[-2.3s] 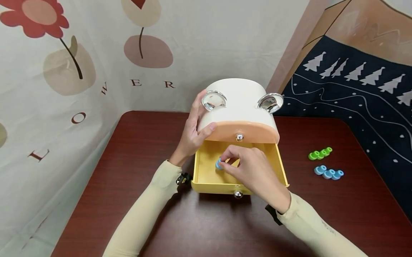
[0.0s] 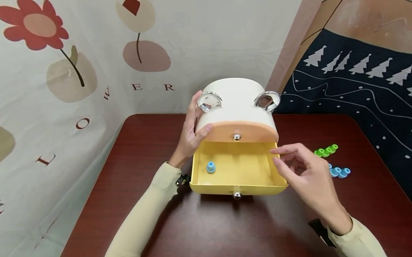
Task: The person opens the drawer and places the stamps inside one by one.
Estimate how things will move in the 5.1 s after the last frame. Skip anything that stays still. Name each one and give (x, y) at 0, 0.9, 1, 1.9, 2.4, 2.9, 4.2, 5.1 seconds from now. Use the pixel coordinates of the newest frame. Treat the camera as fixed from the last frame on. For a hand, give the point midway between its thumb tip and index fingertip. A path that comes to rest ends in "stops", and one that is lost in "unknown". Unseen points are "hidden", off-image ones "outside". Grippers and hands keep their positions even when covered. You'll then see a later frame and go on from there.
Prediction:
blue stamp: (330, 167) (330, 167) (330, 167) (325, 169) (322, 171) (319, 174) (299, 158) (257, 158)
right hand: (269, 158) (314, 157) (316, 158) (323, 166) (322, 171) (317, 173) (301, 158) (255, 158)

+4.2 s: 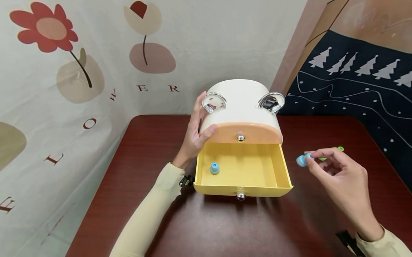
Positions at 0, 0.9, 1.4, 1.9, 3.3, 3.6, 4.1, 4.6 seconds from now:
blue stamp: (303, 160) (261, 159) (243, 164) (232, 167) stops
right hand: (305, 159) (259, 159) (240, 164) (228, 166) (238, 161) (252, 154) (283, 151) (307, 156)

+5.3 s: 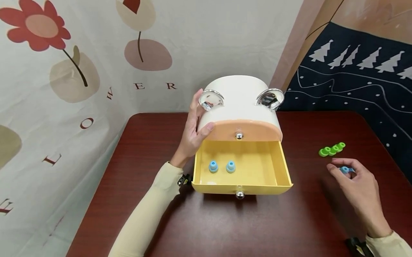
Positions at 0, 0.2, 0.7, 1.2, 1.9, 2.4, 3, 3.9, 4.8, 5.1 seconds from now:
blue stamp: (351, 170) (351, 170) (351, 170) (353, 173) (348, 183) (346, 184) (342, 179) (319, 157) (270, 156) (258, 159)
right hand: (326, 165) (332, 166) (343, 168) (352, 173) (350, 181) (348, 183) (345, 175) (323, 155) (269, 158) (257, 160)

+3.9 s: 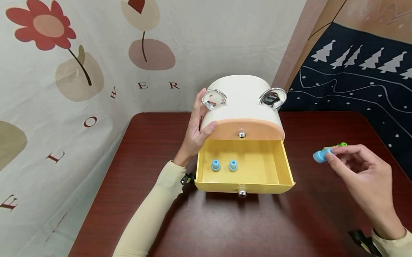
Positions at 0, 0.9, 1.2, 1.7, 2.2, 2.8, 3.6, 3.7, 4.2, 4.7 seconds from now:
blue stamp: (321, 156) (272, 155) (261, 157) (251, 163) stops
right hand: (326, 154) (271, 157) (259, 159) (248, 164) (246, 167) (252, 158) (308, 148) (316, 150) (344, 161) (354, 167)

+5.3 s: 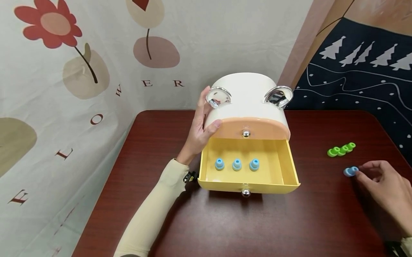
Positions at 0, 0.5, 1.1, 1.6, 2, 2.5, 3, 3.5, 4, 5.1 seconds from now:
blue stamp: (351, 171) (348, 173) (351, 175) (347, 171) (347, 164) (334, 154) (311, 154) (280, 154) (271, 158) (269, 166)
right hand: (359, 169) (349, 172) (352, 175) (350, 168) (351, 163) (340, 155) (315, 154) (279, 157) (267, 162) (267, 166)

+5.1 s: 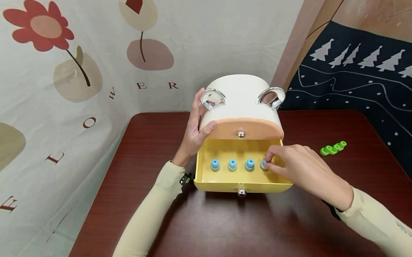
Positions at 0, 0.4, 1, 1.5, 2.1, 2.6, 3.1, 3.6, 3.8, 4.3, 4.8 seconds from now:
yellow drawer: (242, 169) (242, 169) (242, 169) (242, 169) (241, 161) (240, 152) (242, 146) stops
right hand: (262, 166) (276, 160) (255, 200) (238, 197) (236, 180) (235, 161) (234, 152) (232, 158) (233, 162) stops

